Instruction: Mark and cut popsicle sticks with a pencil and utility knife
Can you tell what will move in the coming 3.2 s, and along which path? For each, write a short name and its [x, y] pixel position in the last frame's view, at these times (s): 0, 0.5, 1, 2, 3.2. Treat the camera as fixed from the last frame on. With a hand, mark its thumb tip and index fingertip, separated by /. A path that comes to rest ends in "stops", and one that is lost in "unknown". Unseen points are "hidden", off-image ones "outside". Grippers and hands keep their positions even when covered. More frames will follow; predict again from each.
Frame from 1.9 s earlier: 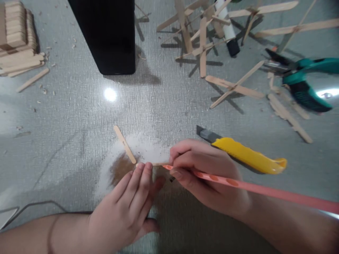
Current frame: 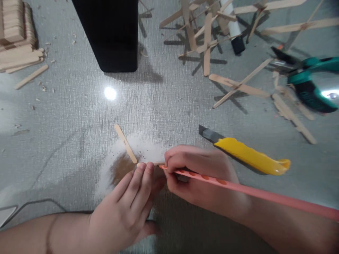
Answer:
right hand: [170, 168]/[172, 179] [169, 168]/[173, 179] [170, 168]/[172, 178] [170, 166]/[174, 178] [176, 169]/[185, 179]

